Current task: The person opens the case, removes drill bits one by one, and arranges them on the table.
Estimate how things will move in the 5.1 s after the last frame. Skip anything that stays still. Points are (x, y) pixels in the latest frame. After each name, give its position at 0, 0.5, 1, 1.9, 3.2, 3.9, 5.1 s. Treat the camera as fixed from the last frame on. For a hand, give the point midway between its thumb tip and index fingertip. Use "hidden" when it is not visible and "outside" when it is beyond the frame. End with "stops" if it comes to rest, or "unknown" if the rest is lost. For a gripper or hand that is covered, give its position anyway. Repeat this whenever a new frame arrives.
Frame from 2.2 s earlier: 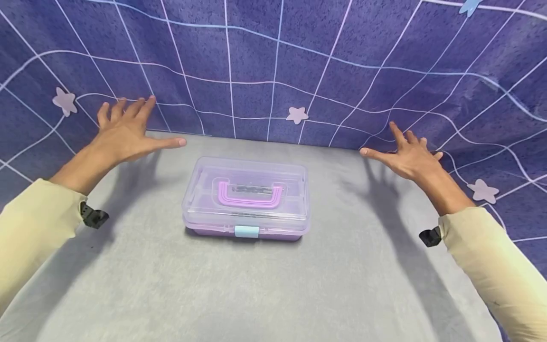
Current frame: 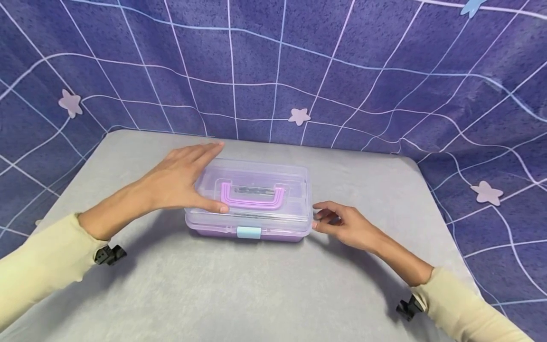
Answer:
right hand: (307, 217) (303, 242) (285, 249) (257, 243) (246, 242) (257, 256) (308, 232)

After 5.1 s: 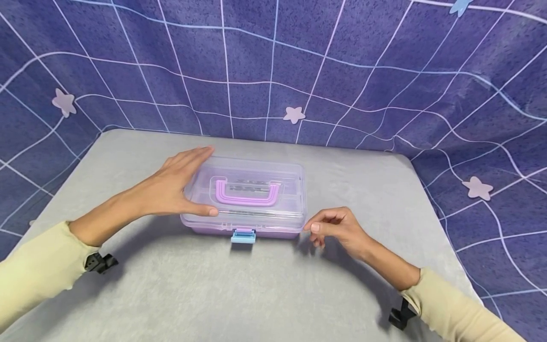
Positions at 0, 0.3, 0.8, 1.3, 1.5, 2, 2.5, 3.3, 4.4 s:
purple plastic case with clear lid: (244, 199) (244, 199) (244, 199) (243, 198) (244, 197) (243, 196) (244, 194) (244, 190) (246, 178)
left hand: (208, 180) (201, 180) (193, 181) (188, 184) (188, 187) (188, 188) (188, 177) (192, 155) (200, 119)
right hand: (303, 229) (312, 209) (307, 196) (301, 195) (300, 196) (299, 196) (301, 187) (305, 166) (303, 136)

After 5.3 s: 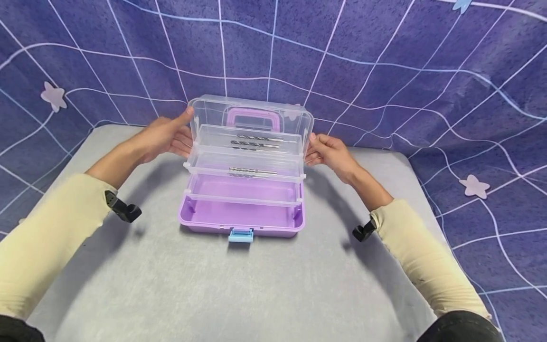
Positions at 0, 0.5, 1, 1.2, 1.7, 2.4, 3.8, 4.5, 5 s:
left hand: (189, 125) (191, 125) (195, 135) (195, 139) (196, 146) (195, 146) (191, 178) (199, 189) (201, 192)
right hand: (303, 142) (301, 138) (296, 140) (295, 143) (293, 149) (293, 151) (299, 127) (279, 122) (275, 122)

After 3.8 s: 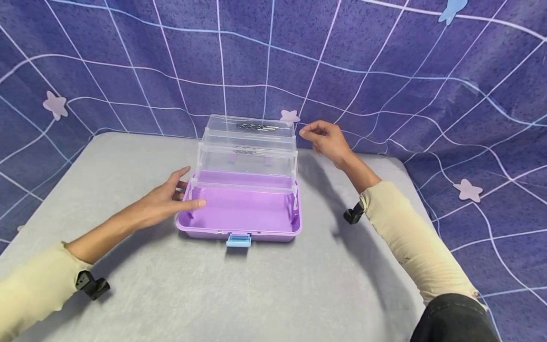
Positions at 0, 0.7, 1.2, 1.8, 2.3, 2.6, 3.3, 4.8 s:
metal twist drill bit: hidden (258, 127) (258, 127) (258, 127) (263, 129) (265, 129) (267, 122) (315, 127)
left hand: (189, 182) (197, 193) stops
right hand: (295, 133) (276, 128) (272, 127) (271, 129) (273, 131) (275, 130) (278, 124) (324, 129)

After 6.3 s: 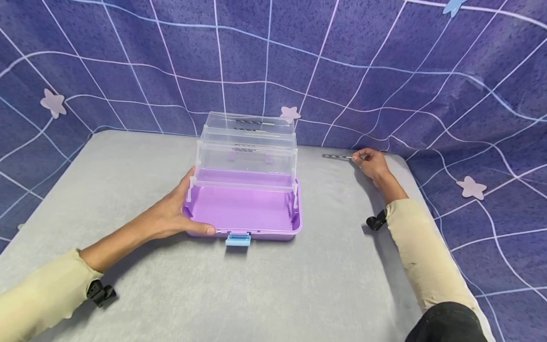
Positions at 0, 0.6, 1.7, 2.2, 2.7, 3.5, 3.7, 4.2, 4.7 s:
right hand: (348, 157) (346, 159) (344, 156) (332, 149) (315, 137) (281, 123) (276, 123) (268, 125) (266, 127)

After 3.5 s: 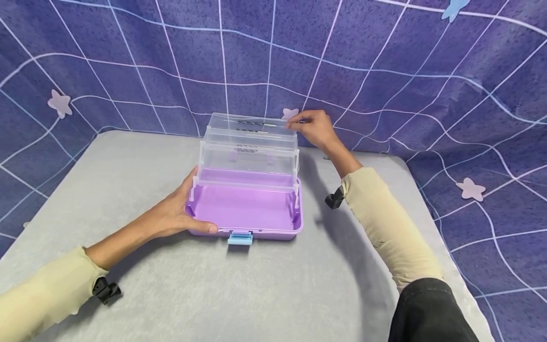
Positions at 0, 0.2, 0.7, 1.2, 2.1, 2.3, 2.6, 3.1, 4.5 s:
metal twist drill bit: (257, 123) (257, 123) (257, 123) (259, 124) (267, 123) (269, 123) (273, 125) (282, 126) (326, 141)
right hand: (283, 124) (278, 124) (270, 126) (268, 128) (277, 126) (280, 125) (284, 127) (293, 128) (336, 144)

